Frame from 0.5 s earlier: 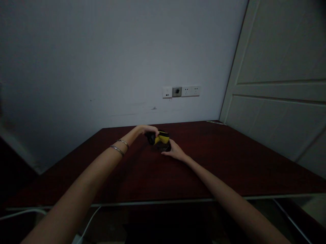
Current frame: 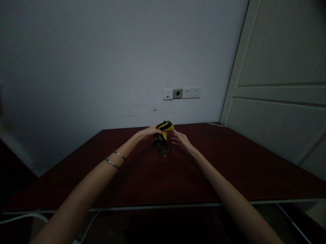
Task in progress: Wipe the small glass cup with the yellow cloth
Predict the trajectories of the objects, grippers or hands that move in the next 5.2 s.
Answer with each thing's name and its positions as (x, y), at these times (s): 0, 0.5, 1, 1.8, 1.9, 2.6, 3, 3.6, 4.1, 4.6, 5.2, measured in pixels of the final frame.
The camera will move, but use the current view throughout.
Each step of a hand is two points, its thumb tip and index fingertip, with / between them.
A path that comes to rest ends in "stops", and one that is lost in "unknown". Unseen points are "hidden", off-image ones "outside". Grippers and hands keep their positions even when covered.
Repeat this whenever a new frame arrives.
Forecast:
yellow and black cloth: (164, 130) (181, 132) (165, 138) (165, 143) (166, 143) (169, 145) (168, 150) (174, 148) (174, 144) (152, 129) (162, 148)
left hand: (164, 134)/(168, 128) (165, 141)/(159, 129) unknown
right hand: (174, 132)/(171, 132) (183, 126)/(182, 126) (170, 140)/(164, 136) (168, 143)/(161, 142) (169, 142)/(162, 142) (174, 150)/(168, 143) (171, 154)/(168, 147) (175, 151)/(170, 143) (172, 143)/(174, 137) (169, 152)/(173, 135) (165, 156)/(168, 138)

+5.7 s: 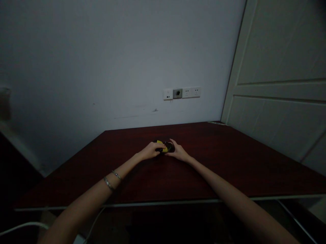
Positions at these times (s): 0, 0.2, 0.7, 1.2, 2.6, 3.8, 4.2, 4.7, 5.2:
yellow and black cloth: (161, 146) (160, 146) (157, 141) (160, 146) (169, 136) (163, 141) (166, 142) (172, 143) (171, 145)
left hand: (159, 153)/(167, 149) (157, 151)/(165, 147) (154, 143)/(160, 139) (157, 148)/(162, 147) (165, 132)/(165, 128) (167, 154)/(163, 142) (167, 154)/(159, 142) stops
right hand: (167, 155)/(169, 138) (167, 155)/(169, 139) (167, 155)/(169, 139) (166, 156)/(168, 140) (170, 136)/(168, 130) (166, 144)/(161, 143) (170, 141)/(164, 141) (177, 145)/(169, 143) (174, 150)/(169, 145)

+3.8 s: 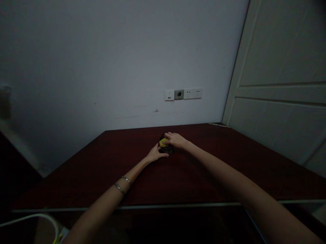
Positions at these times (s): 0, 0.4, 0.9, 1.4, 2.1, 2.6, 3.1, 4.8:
yellow and black cloth: (165, 142) (167, 143) (173, 144) (172, 147) (170, 151) (174, 142) (171, 142) (167, 149)
left hand: (168, 156)/(164, 143) (168, 156)/(160, 143) (169, 156)/(159, 143) (168, 156)/(159, 143) (168, 156)/(160, 143) (168, 156)/(162, 142) (168, 139)/(168, 136) (162, 152)/(168, 141)
right hand: (167, 145)/(162, 144) (171, 142)/(165, 142) (178, 146)/(170, 144) (175, 152)/(170, 146) (169, 155)/(169, 154) (175, 142)/(173, 136) (172, 142)/(174, 135) (169, 154)/(170, 143)

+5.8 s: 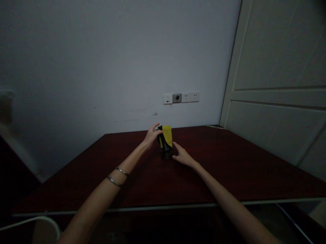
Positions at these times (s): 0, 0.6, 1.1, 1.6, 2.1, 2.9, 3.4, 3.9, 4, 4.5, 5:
yellow and black cloth: (166, 138) (178, 137) (186, 139) (184, 141) (181, 140) (164, 144) (165, 143) (167, 143) (166, 144) (171, 146) (171, 146)
small glass cup: (167, 154) (167, 154) (167, 152) (167, 151) (164, 145) (159, 148) (162, 150) (163, 149) stops
left hand: (162, 131)/(160, 123) (169, 138)/(165, 130) (169, 161)/(165, 146) (171, 160)/(167, 148) (169, 152)/(163, 140) (167, 153)/(161, 142) (170, 156)/(164, 144) (170, 157)/(165, 142) (170, 157)/(165, 143) (171, 160)/(167, 142) (171, 160)/(166, 142)
right hand: (171, 155)/(171, 141) (179, 135)/(178, 134) (185, 136)/(184, 136) (183, 138)/(183, 138) (180, 139)/(180, 133) (162, 148)/(160, 141) (163, 145)/(161, 140) (165, 142)/(163, 138) (164, 147)/(162, 140) (167, 141)/(165, 139) (168, 141)/(165, 139)

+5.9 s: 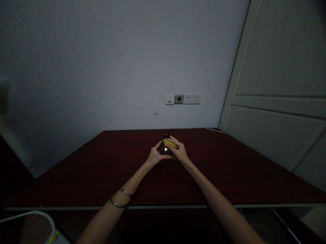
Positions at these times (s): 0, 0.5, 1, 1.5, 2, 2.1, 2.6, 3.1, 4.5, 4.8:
yellow and black cloth: (171, 144) (172, 147) (172, 147) (173, 148) (173, 148) (173, 148) (173, 148) (171, 147) (171, 152) (168, 148)
left hand: (171, 157)/(166, 140) (169, 154)/(165, 141) (167, 151)/(167, 142) (169, 154)/(167, 142) (169, 155)/(166, 141) (170, 156)/(166, 141) (170, 159)/(166, 141) (169, 152)/(166, 143) (167, 149)/(168, 149) (163, 146)/(166, 149)
right hand: (167, 145)/(166, 139) (170, 141)/(168, 137) (170, 141)/(168, 137) (171, 140)/(169, 137) (171, 140)/(169, 137) (171, 140)/(169, 137) (169, 142)/(168, 139) (168, 143)/(167, 139) (170, 142)/(166, 137) (163, 157)/(165, 136)

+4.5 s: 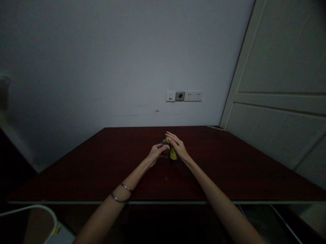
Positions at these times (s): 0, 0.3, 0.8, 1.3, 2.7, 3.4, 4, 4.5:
left hand: (168, 146)/(169, 146) (164, 143)/(167, 146) (165, 145)/(167, 142) (167, 147)/(166, 141) (169, 150)/(167, 141) (170, 152)/(168, 142) (169, 149)/(166, 141) (168, 147)/(165, 140)
right hand: (171, 139)/(167, 134) (164, 154)/(166, 133) (166, 146)/(170, 131) (167, 147)/(167, 132) (164, 143)/(160, 140) (167, 143)/(163, 140) (170, 140)/(164, 137) (170, 137)/(165, 134)

